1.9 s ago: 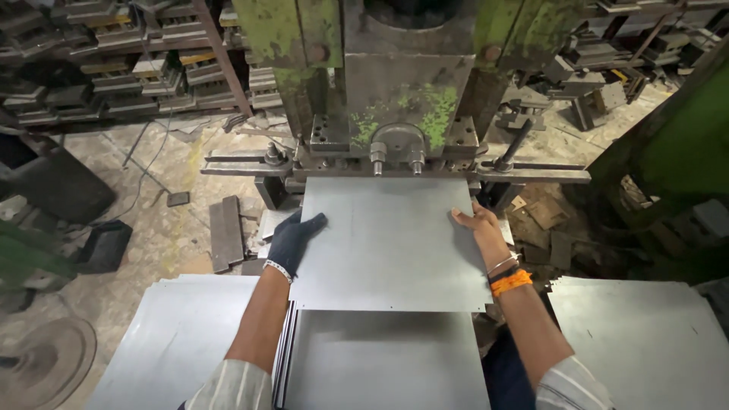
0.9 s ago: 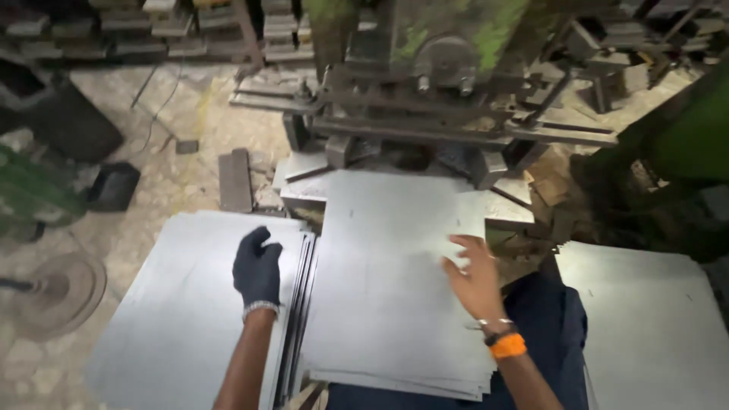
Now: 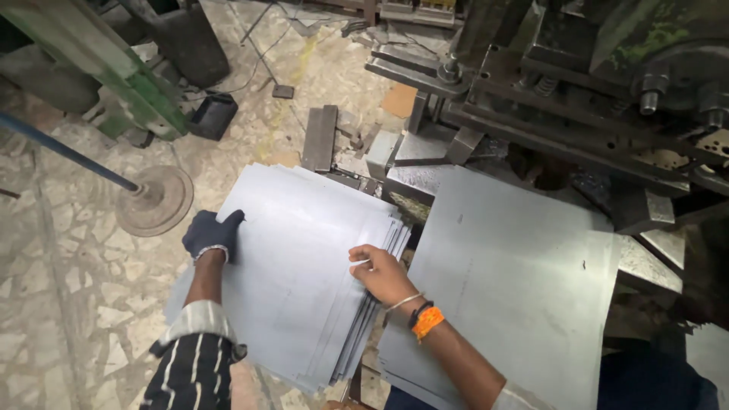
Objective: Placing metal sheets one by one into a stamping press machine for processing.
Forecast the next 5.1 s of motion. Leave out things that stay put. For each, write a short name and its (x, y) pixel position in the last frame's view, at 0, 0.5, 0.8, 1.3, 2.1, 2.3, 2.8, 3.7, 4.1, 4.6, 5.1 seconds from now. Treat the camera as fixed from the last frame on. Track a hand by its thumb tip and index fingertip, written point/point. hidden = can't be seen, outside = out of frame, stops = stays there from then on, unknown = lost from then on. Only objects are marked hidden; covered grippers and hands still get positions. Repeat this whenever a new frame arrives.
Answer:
grey metal sheet: (290, 268) (343, 245) (486, 245) (562, 226) (561, 183) (563, 183) (553, 182) (549, 180) (562, 198) (511, 288) (507, 291)
left hand: (240, 214)/(217, 222) (265, 201)/(268, 201) (381, 242)/(392, 225) (482, 210)/(468, 192) (490, 154)/(470, 147) (490, 154)/(471, 146) (489, 150)/(469, 143) (487, 150)/(469, 145) (505, 166)/(478, 143) (450, 272)/(432, 233) (467, 254)/(432, 209)
right hand: (356, 273)/(349, 256) (412, 258)/(408, 244) (576, 279)/(581, 249) (642, 238)/(644, 222) (638, 186)/(642, 181) (643, 185)/(643, 191) (626, 188)/(630, 186) (627, 180)/(631, 183) (634, 203)/(649, 183) (582, 318)/(612, 300) (557, 308)/(599, 293)

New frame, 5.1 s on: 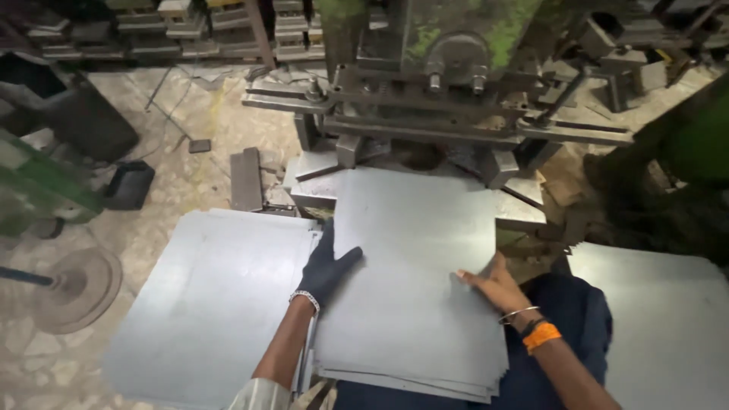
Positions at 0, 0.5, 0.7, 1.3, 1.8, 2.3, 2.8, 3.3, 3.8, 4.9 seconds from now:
grey metal sheet: (412, 271) (411, 290) (411, 290) (411, 290) (411, 290) (411, 290) (411, 290) (411, 290) (411, 290) hidden
grey metal sheet: (211, 302) (211, 302) (213, 312) (184, 298) (374, 232) (425, 179) (428, 162) (426, 165) (428, 161) (413, 258)
left hand: (363, 247)/(330, 217) (248, 232)/(222, 222) (171, 263)/(133, 273) (108, 252)/(106, 278) (273, 226)/(284, 214) (367, 171)/(351, 167) (374, 146)/(355, 144) (370, 147)/(355, 144) (376, 140)/(351, 141) (276, 231)/(274, 221)
right hand: (457, 274)/(492, 252) (293, 267)/(296, 236) (272, 309)/(270, 279) (279, 283)/(272, 262) (451, 233)/(453, 212) (485, 163)/(494, 160) (487, 146)/(489, 143) (486, 152)/(488, 151) (500, 140)/(502, 135) (351, 237)/(348, 220)

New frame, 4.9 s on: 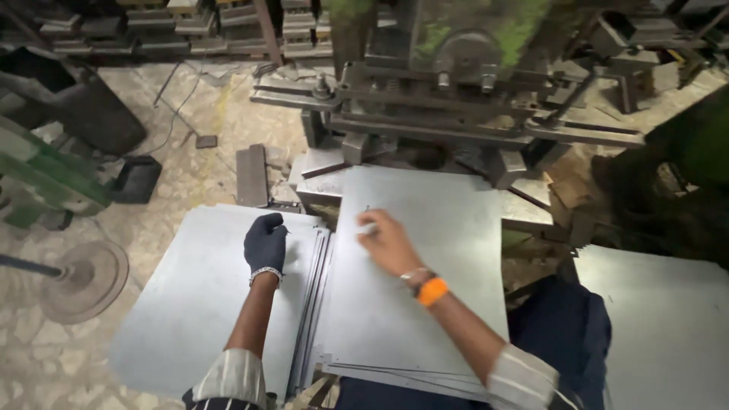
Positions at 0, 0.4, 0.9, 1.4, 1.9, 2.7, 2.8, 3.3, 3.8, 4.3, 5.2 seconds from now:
grey metal sheet: (211, 302) (211, 302) (229, 289) (230, 290) (225, 295) (230, 303) (219, 299) (299, 250) (430, 206) (429, 164) (425, 166)
left hand: (283, 229)/(280, 219) (218, 254)/(178, 260) (216, 239)/(185, 230) (205, 255)/(162, 263) (225, 243)/(183, 244) (178, 243)/(165, 249) (172, 234)/(159, 242) (225, 189)/(222, 196) (354, 213)/(356, 205) (372, 141)/(361, 144) (372, 136)/(358, 146)
right hand: (360, 238)/(357, 219) (290, 260)/(295, 245) (290, 261)/(294, 245) (286, 266)/(296, 244) (288, 290)/(295, 264) (293, 310)/(292, 273) (291, 309)/(293, 270) (357, 236)/(369, 211) (503, 202)/(507, 187) (493, 144)/(496, 142) (491, 148)/(493, 148)

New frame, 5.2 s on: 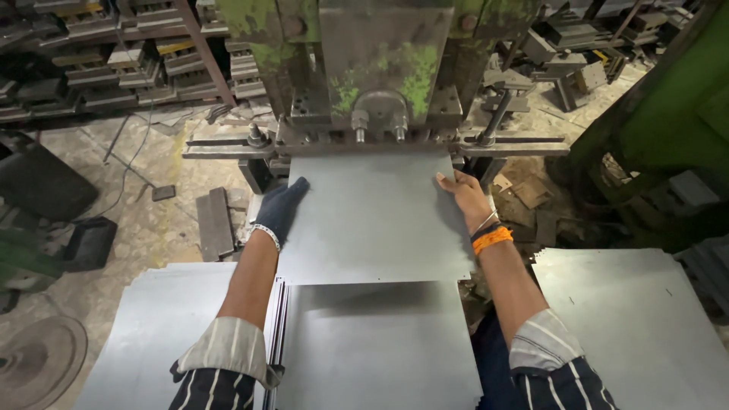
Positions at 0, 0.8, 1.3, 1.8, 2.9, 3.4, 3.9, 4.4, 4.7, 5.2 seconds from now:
grey metal sheet: (371, 205) (381, 319) stops
grey metal sheet: (171, 339) (171, 339) (171, 339) (174, 395) outside outside (189, 351) (363, 275) (368, 229) (372, 221)
left hand: (311, 183)/(301, 192) (296, 320)/(294, 300) (203, 292)/(167, 284) (129, 343)/(107, 358) (54, 333)/(42, 305) (103, 341)/(69, 374) (91, 307)/(100, 288) (292, 291)/(288, 274) (305, 226)/(292, 216) (306, 207)/(297, 202)
right hand: (434, 178)/(436, 177) (456, 306)/(460, 271) (301, 311)/(291, 285) (238, 358)/(238, 338) (198, 379)/(184, 374) outside/(215, 389) (260, 323)/(268, 305) (435, 267)/(439, 248) (441, 207)/(442, 196) (434, 193)/(437, 185)

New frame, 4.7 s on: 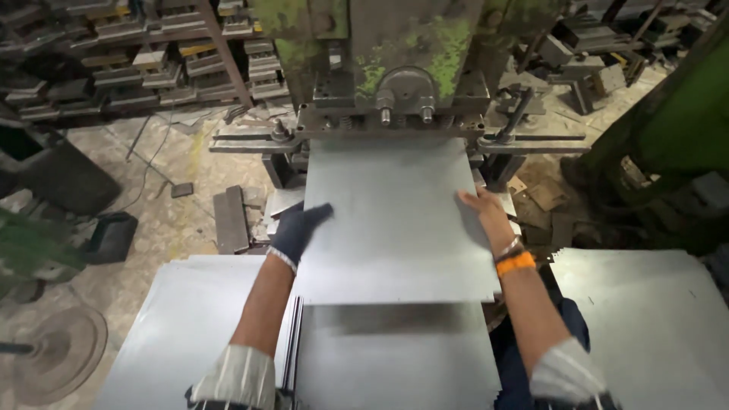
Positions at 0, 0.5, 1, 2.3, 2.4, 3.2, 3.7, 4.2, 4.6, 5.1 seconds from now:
grey metal sheet: (393, 214) (397, 206) (398, 210) (393, 309) (395, 342) stops
grey metal sheet: (188, 336) (188, 336) (188, 336) (188, 336) (188, 336) (184, 385) (253, 315) (390, 250) (394, 208) (396, 208)
left hand: (335, 209)/(322, 201) (337, 191)/(327, 188) (340, 190)/(327, 190) (328, 315)/(309, 291) (289, 291)/(281, 273) (137, 326)/(110, 356) (166, 266)/(167, 279) (322, 269)/(314, 249) (338, 200)/(327, 195) (343, 198)/(330, 195)
right hand: (464, 193)/(465, 184) (458, 179)/(460, 173) (460, 178)/(462, 172) (460, 299)/(470, 274) (465, 296)/(481, 264) (255, 341)/(247, 333) (333, 290)/(313, 283) (451, 235)/(456, 217) (454, 181)/(458, 177) (455, 180)/(460, 178)

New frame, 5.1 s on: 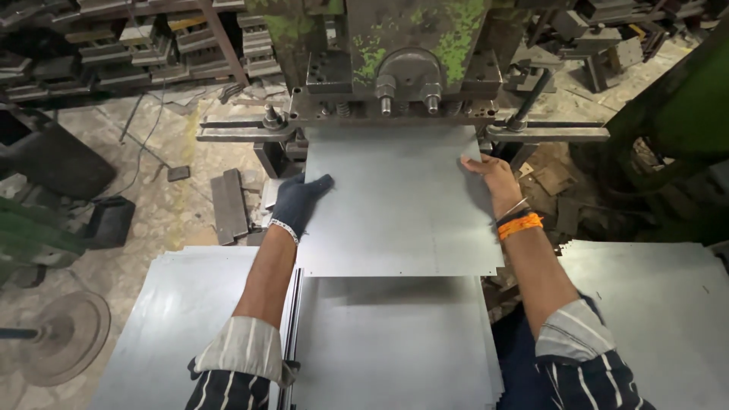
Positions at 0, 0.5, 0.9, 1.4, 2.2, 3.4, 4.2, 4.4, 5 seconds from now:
grey metal sheet: (395, 191) (389, 194) (387, 218) (370, 344) stops
grey metal sheet: (188, 333) (188, 333) (188, 333) (188, 333) (195, 357) (379, 223) (381, 191) stops
left hand: (338, 181)/(324, 177) (329, 181)/(313, 178) (333, 209)/(317, 193) (295, 283)/(274, 258) (146, 293)/(120, 312) (308, 242)/(302, 231) (320, 180)/(309, 178) stops
right hand: (461, 161)/(466, 159) (459, 166)/(464, 162) (471, 196)/(476, 180) (450, 262)/(467, 234) (246, 312)/(256, 290) (462, 194)/(458, 189) (454, 171)/(462, 161) (454, 171)/(461, 161) (448, 170)/(454, 161)

